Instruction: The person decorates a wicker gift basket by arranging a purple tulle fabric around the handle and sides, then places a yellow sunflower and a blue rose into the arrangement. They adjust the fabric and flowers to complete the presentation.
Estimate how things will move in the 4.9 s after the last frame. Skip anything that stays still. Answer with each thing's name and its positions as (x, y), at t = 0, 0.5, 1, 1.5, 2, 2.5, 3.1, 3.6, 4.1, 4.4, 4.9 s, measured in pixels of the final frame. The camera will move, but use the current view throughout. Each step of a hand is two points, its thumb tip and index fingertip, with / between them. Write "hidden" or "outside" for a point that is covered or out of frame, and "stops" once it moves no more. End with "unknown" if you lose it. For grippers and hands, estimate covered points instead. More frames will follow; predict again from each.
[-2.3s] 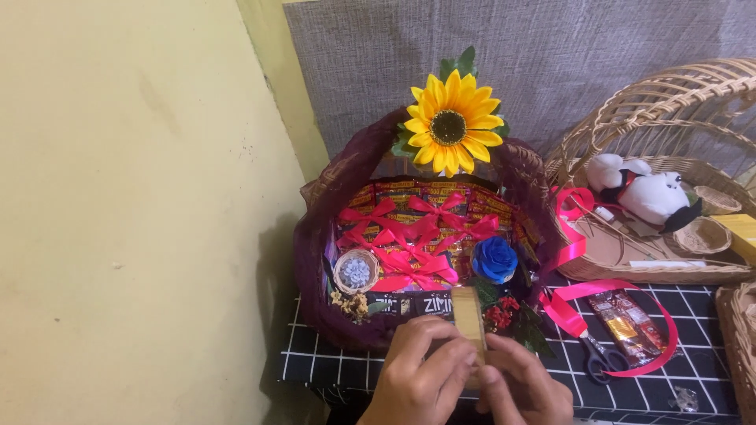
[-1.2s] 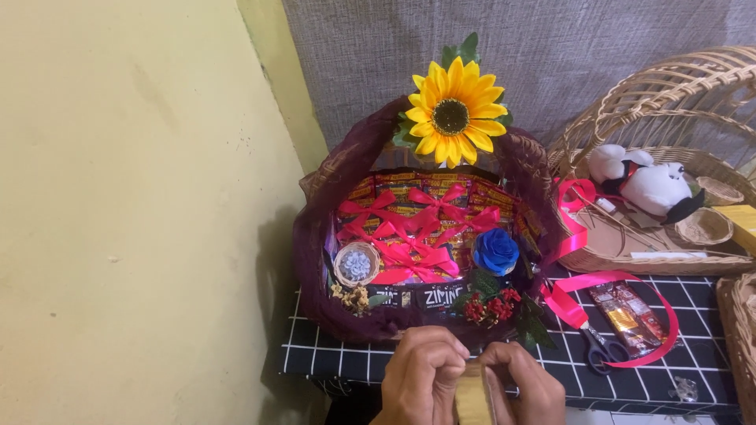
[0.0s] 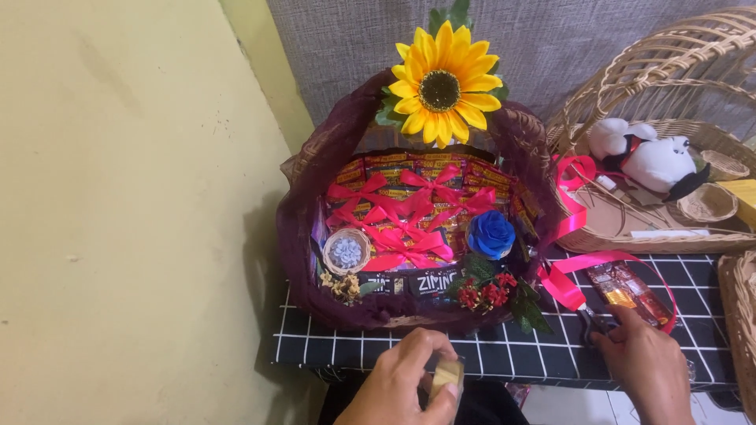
roll of clear tape: (445, 384) (450, 390) (449, 389) (448, 378) (449, 378) (454, 366) (449, 356) (439, 340) (450, 381) (444, 380) (445, 378)
black-handled scissors: (589, 320) (638, 309) (680, 338) (711, 304) (673, 268) (576, 383) (524, 353) (528, 351) (683, 279) (622, 303) (591, 295)
long loose pink ribbon: (579, 263) (585, 298) (577, 294) (563, 283) (542, 296) stops
left hand: (448, 388)/(450, 359) (454, 399)/(459, 363) (453, 396)/(457, 358) (455, 392)/(451, 347) (457, 391)/(449, 344) (468, 389)/(453, 336) (467, 378)/(464, 356) (459, 369)/(447, 368) (465, 384)/(456, 342) (458, 365)/(451, 329) (456, 353)/(450, 316)
right hand: (597, 338)/(609, 313) (645, 334)/(643, 310) (672, 350)/(665, 322) (695, 325)/(691, 296) (648, 282)/(674, 263) outside/(581, 377) (567, 394)/(546, 346) (564, 372)/(546, 346) (657, 309)/(689, 301) (624, 320)/(640, 317) (579, 303)/(580, 288)

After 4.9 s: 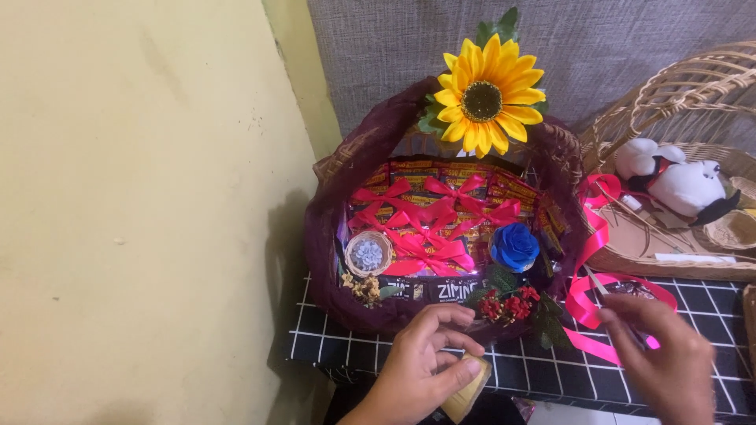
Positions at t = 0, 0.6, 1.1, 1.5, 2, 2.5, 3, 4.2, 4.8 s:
left hand: (478, 361)/(472, 324) (481, 377)/(482, 328) (480, 375)/(447, 293) (474, 370)/(441, 293) (474, 369)/(441, 292) (473, 369)/(442, 292) (475, 371)/(444, 294) stops
right hand: (601, 321)/(602, 306) (492, 332)/(499, 332) (541, 214)/(551, 213) (517, 152)/(536, 160) (540, 134)/(559, 138) (533, 128)/(558, 123) (537, 123)/(544, 118) (534, 125)/(546, 120) (536, 129)/(552, 126)

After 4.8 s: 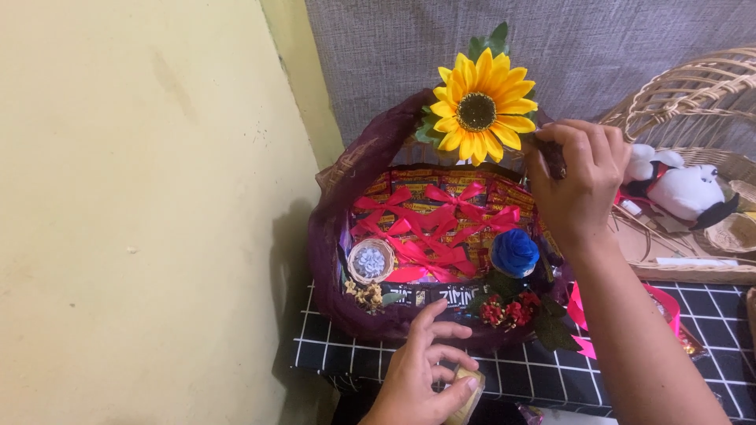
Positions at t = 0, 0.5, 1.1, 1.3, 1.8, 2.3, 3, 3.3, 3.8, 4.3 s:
roll of clear tape: (465, 393) (463, 386) (465, 366) (469, 368) (474, 370) (471, 384) (524, 388) (645, 334) hidden hidden
left hand: (476, 378)/(447, 302) (465, 371)/(443, 303) (461, 356)/(438, 306) (458, 353)/(442, 301) (463, 347)/(473, 332) (460, 358)/(463, 353) (444, 366)/(437, 358) (432, 359)/(430, 348) (431, 346)/(430, 331) (431, 346)/(430, 330)
right hand: (531, 137)/(546, 134) (552, 180)/(586, 163) outside/(474, 319) (456, 414)/(473, 327) (463, 414)/(482, 325) outside/(474, 340) outside/(522, 346) (622, 378)/(673, 305) (584, 327)/(610, 295) (580, 330)/(607, 296)

